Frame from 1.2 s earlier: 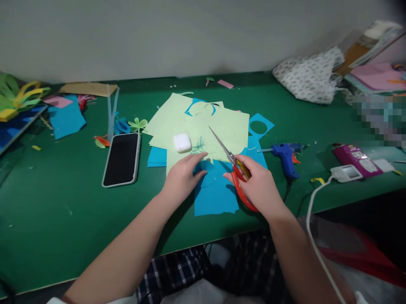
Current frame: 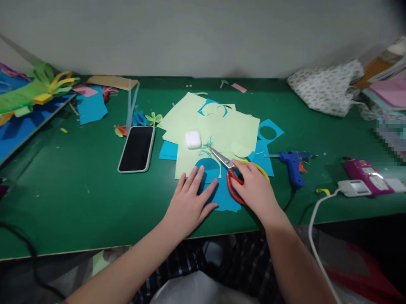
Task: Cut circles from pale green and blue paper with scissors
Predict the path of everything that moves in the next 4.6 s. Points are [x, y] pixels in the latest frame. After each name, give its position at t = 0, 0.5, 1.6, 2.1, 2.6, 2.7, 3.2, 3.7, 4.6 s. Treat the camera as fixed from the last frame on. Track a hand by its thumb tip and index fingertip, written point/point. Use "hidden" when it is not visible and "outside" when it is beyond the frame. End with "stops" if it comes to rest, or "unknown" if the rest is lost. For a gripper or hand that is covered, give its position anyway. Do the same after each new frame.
scissors with red and yellow handles: [231, 166] [233, 163] [277, 143] [290, 137] [239, 152] [237, 153] stops
pale green paper circle: [241, 148] [241, 148] [241, 148] [238, 145] [208, 163] [208, 164] [211, 165] [211, 157] [210, 161]
left hand: [215, 202]/[215, 181] [206, 184]/[212, 177] [231, 160]/[234, 151] [240, 147]/[238, 139] [210, 162]/[206, 143] [208, 163]/[207, 146] [212, 166]/[208, 151] [207, 154]/[205, 146] [210, 157]/[206, 143]
right hand: [233, 175]/[232, 160] [234, 172]/[234, 156] [257, 147]/[263, 140] [265, 143]/[268, 136] [233, 161]/[232, 146] [236, 162]/[234, 149] [216, 167]/[213, 154] [219, 158]/[220, 147] [215, 160]/[216, 147]

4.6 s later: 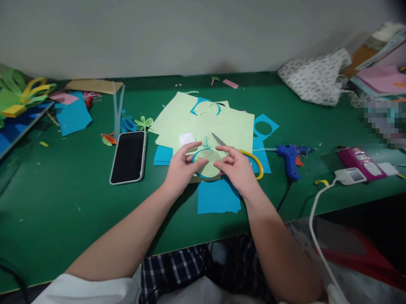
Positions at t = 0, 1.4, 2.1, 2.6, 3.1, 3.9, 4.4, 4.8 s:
scissors with red and yellow handles: [232, 153] [232, 153] [245, 137] [228, 149] [222, 151] stops
pale green paper circle: [208, 163] [219, 148] [203, 130] [192, 124] [190, 126] [190, 127] [189, 124] [188, 122]
left hand: [208, 159]/[202, 144] [227, 150]/[220, 141] [214, 126]/[210, 123] [204, 123]/[191, 98] [203, 123]/[192, 101] [203, 124]/[191, 101] [200, 122]/[189, 92] [199, 120]/[186, 90]
right hand: [214, 162]/[213, 148] [233, 151]/[236, 137] [229, 160]/[246, 130] [214, 195]/[221, 141] [225, 207]/[217, 145] [218, 192]/[216, 148] stops

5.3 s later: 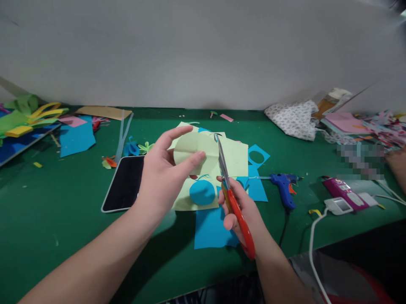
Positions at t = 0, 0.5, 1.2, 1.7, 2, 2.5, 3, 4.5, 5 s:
pale green paper circle: [196, 154] [195, 152] [193, 150] [205, 162] [201, 161] [203, 162] [203, 162] [199, 156] [198, 154]
left hand: [204, 153]/[194, 129] [204, 150]/[192, 128] [202, 149]/[189, 127] [215, 163]/[207, 138] [212, 161]/[204, 139] [212, 161]/[205, 139] [211, 161]/[205, 140] [210, 157]/[200, 135] [207, 154]/[195, 132]

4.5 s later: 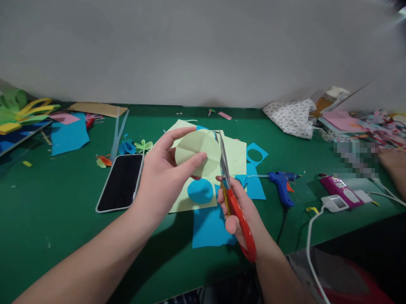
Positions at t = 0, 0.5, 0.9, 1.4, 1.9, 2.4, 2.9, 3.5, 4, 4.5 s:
left hand: [208, 155]/[197, 132] [205, 151]/[193, 129] [202, 150]/[190, 127] [205, 153]/[200, 140] [211, 160]/[205, 145] [209, 160]/[206, 144] [209, 160]/[205, 144] [207, 154]/[200, 136] [202, 150]/[193, 130] [208, 156]/[199, 131]
right hand: [223, 219]/[216, 178] [222, 202]/[216, 180] [222, 207]/[216, 180] [215, 227]/[218, 175] [235, 230]/[218, 174] [235, 231]/[218, 175] [231, 224]/[218, 175] [219, 209]/[217, 176] [223, 199]/[216, 179] [236, 230]/[219, 174]

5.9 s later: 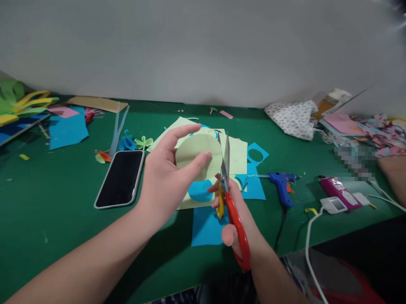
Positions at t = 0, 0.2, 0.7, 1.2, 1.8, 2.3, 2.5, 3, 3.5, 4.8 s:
pale green paper circle: [199, 158] [200, 159] [201, 161] [199, 158] [197, 156] [195, 152] [194, 152] [191, 149] [189, 146] [200, 156]
left hand: [210, 154]/[200, 130] [210, 155]/[201, 131] [211, 155]/[204, 132] [210, 154]/[202, 129] [212, 152]/[201, 127] [208, 149]/[196, 124] [206, 148]/[195, 122] [202, 146]/[190, 119] [198, 143]/[187, 117] [212, 154]/[204, 130]
right hand: [198, 239]/[211, 177] [200, 233]/[212, 176] [204, 229]/[212, 177] [208, 208]/[212, 179] [224, 229]/[211, 181] [224, 233]/[215, 181] [225, 231]/[215, 182] [222, 230]/[214, 183] [216, 202]/[210, 183] [224, 220]/[213, 179]

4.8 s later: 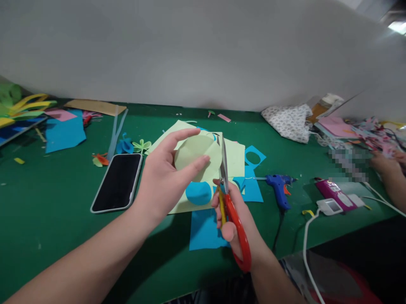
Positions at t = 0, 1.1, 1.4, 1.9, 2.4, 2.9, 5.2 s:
pale green paper circle: [198, 159] [190, 149] [186, 146] [190, 154] [191, 154] [192, 155] [185, 147]
left hand: [209, 157]/[201, 134] [200, 148]/[189, 125] [197, 145]/[184, 121] [203, 151]/[192, 127] [205, 157]/[192, 129] [206, 154]/[194, 130] [198, 148]/[187, 120]
right hand: [221, 222]/[211, 182] [215, 204]/[211, 185] [209, 222]/[208, 186] [226, 242]/[209, 184] [226, 242]/[208, 185] [217, 218]/[207, 186] [209, 224]/[206, 188]

